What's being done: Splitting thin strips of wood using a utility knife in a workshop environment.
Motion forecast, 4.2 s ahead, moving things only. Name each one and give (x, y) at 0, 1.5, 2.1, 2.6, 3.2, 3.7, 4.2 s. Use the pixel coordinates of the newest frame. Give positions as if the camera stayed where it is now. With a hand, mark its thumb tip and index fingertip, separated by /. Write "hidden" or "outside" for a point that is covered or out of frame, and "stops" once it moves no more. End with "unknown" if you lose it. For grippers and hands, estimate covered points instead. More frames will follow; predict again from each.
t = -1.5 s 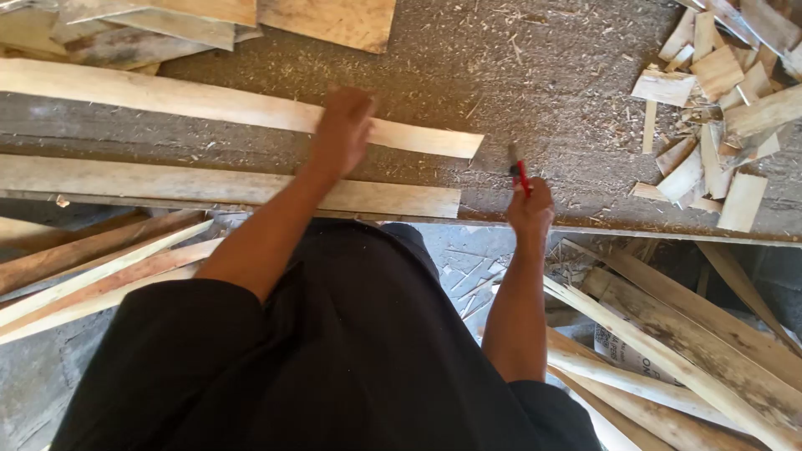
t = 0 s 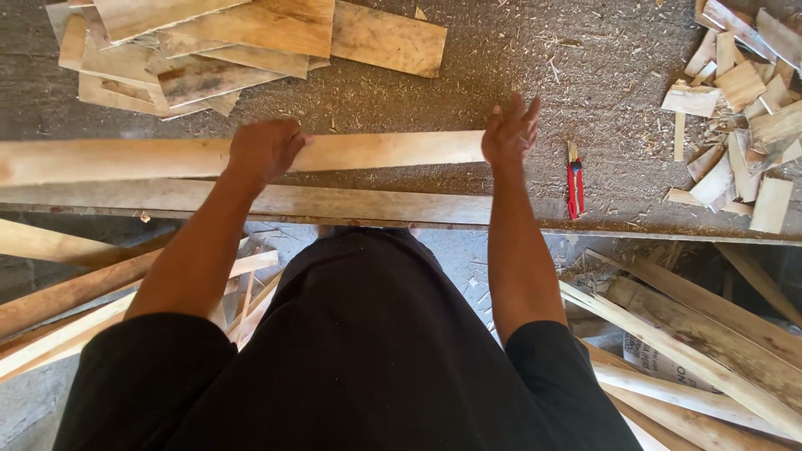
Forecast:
long thin pale wood strip: (226, 157) (312, 246) (337, 246) (367, 243) (387, 243) (378, 235) (385, 228)
left hand: (310, 138)/(291, 142) (342, 228)/(320, 230) (340, 243)/(313, 243) (375, 259)/(396, 217) (391, 269)/(397, 220) (377, 250)/(386, 210) (416, 210)/(432, 180)
right hand: (494, 108)/(517, 92) (478, 118)/(494, 100) (476, 91)/(471, 116) (473, 100)/(473, 95) (471, 107)/(468, 98) (477, 101)/(476, 89) (501, 61)/(493, 69)

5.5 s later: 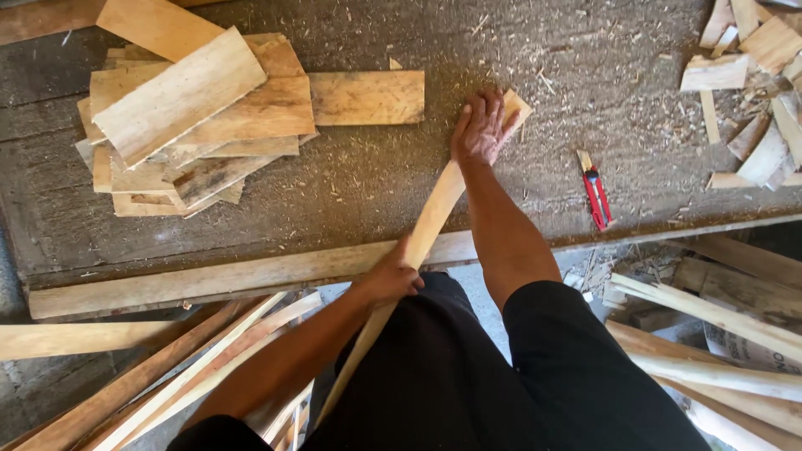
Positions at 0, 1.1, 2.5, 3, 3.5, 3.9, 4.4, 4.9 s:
long thin pale wood strip: (405, 264) (417, 187) (189, 299) (146, 293) (138, 288) (154, 296) (195, 291) (188, 280)
red utility knife: (594, 193) (594, 193) (595, 181) (519, 162) (418, 166) (381, 155) (358, 149) (226, 150)
left hand: (414, 274)/(420, 240) (399, 245)/(397, 215) (230, 322)/(186, 323) (180, 304)/(130, 303) (169, 297)/(110, 294) (176, 304)/(127, 295) (217, 302)/(175, 287) (211, 289)/(171, 281)
right hand: (468, 106)/(467, 97) (431, 159)/(436, 141) (600, 182)/(617, 171) (538, 167)/(555, 154) (453, 160)/(463, 143) (426, 149)/(430, 128) (407, 137)/(410, 119) (295, 128)/(301, 115)

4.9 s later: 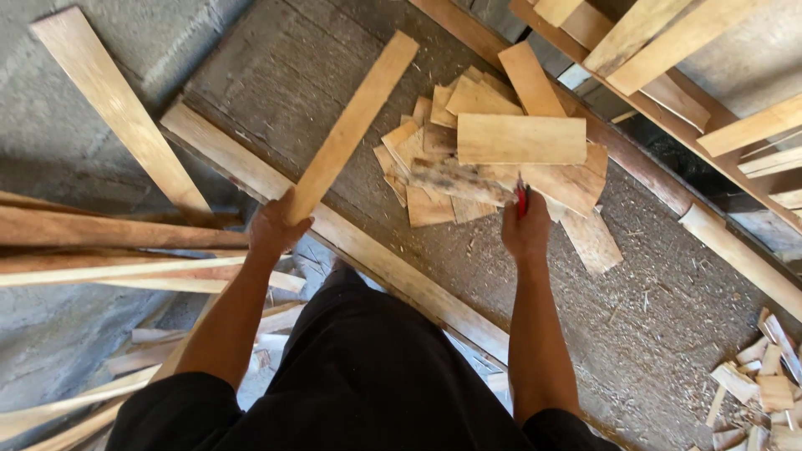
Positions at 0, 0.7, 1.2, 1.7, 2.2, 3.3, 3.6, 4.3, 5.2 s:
long thin pale wood strip: (303, 200) (308, 199) (313, 195) (315, 188) (321, 189) (312, 191) (313, 190) (312, 188) (311, 204)
red utility knife: (521, 200) (416, 28) (430, 36) (429, 39) (427, 37) (433, 33) (432, 31) (428, 30) (433, 9)
left hand: (311, 223)/(290, 188) (311, 223)/(291, 189) (316, 217)/(299, 182) (322, 205)/(305, 170) (328, 206)/(310, 172) (323, 206)/(300, 181) (320, 206)/(307, 186) (315, 207)/(309, 184) (321, 213)/(313, 198)
right hand: (513, 203)/(521, 199) (440, 62)/(441, 44) (455, 76)/(451, 48) (452, 85)/(446, 47) (453, 82)/(449, 44) (444, 66)/(457, 39) (443, 63)/(456, 38) (441, 62)/(454, 36) (451, 39)/(464, 9)

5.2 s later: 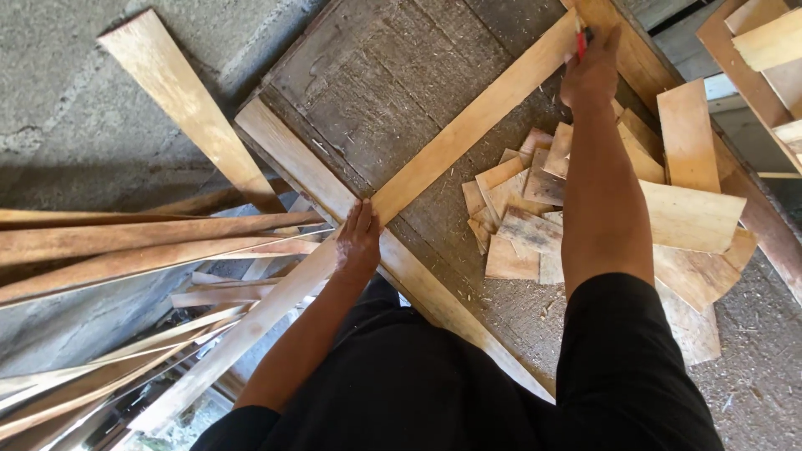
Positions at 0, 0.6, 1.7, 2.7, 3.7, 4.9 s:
long thin pale wood strip: (371, 215) (357, 224) (344, 243) (340, 245) stops
red utility knife: (581, 43) (429, 178) (378, 220) (375, 223) (383, 229) (402, 243)
right hand: (571, 57)/(599, 24) (431, 187)/(430, 187) (392, 234)/(380, 209) (393, 233)/(377, 211) (400, 240)/(382, 217) (412, 249)/(399, 231)

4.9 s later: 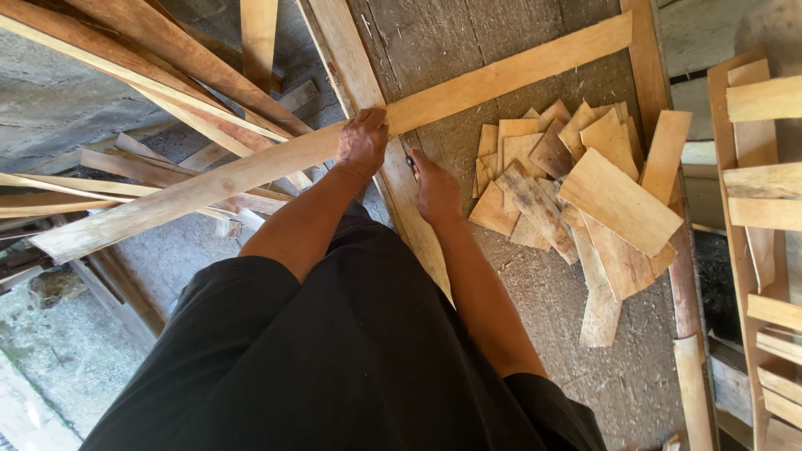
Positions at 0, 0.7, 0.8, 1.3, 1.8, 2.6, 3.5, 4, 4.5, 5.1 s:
red utility knife: (411, 163) (401, 129) (401, 129) (398, 124) (400, 127) (399, 125) (400, 131) (400, 132) (399, 134) (401, 141)
right hand: (417, 172)/(413, 150) (409, 147)/(407, 116) (408, 147)/(406, 116) (411, 139)/(402, 110) (407, 138)/(402, 119) (411, 142)/(401, 113) (413, 151)/(406, 122) (410, 146)/(402, 121) (406, 148)/(402, 124) (410, 155)/(404, 128)

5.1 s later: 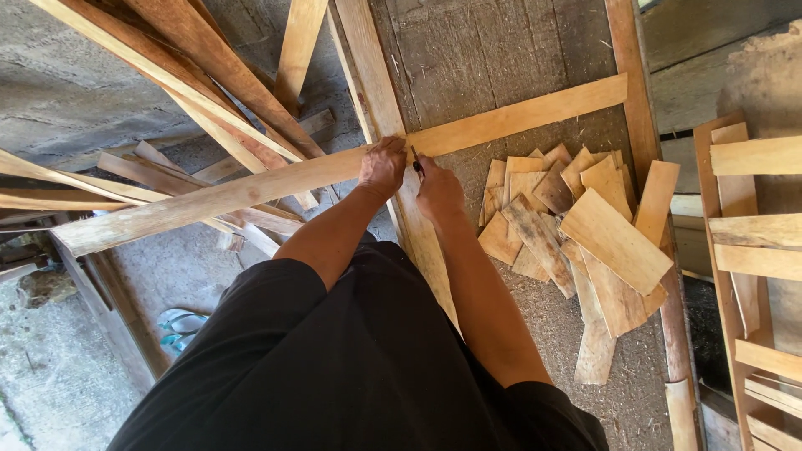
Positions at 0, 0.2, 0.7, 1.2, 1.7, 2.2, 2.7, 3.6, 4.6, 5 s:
long thin pale wood strip: (351, 163) (350, 162) (352, 161) (351, 158) (381, 141) (441, 204) (499, 279) (523, 285) (529, 293) (529, 295)
red utility knife: (417, 165) (419, 168) (420, 176) (422, 184) (465, 237) (481, 313) (473, 374) (546, 372) (549, 354) (547, 353)
left hand: (401, 160)/(404, 155) (402, 156)/(405, 151) (403, 158)/(404, 155) (401, 155)/(401, 154) (412, 151)/(413, 131) (461, 221)/(470, 211) (520, 345)/(526, 339) (531, 330)/(542, 331) stops
right hand: (424, 179)/(421, 154) (426, 184)/(424, 159) (425, 187)/(423, 167) (428, 193)/(426, 172) (462, 251)/(473, 228) (473, 323)/(494, 310) (464, 382)/(486, 379) (533, 383)/(556, 374) (534, 364)/(559, 357) (534, 364)/(557, 356)

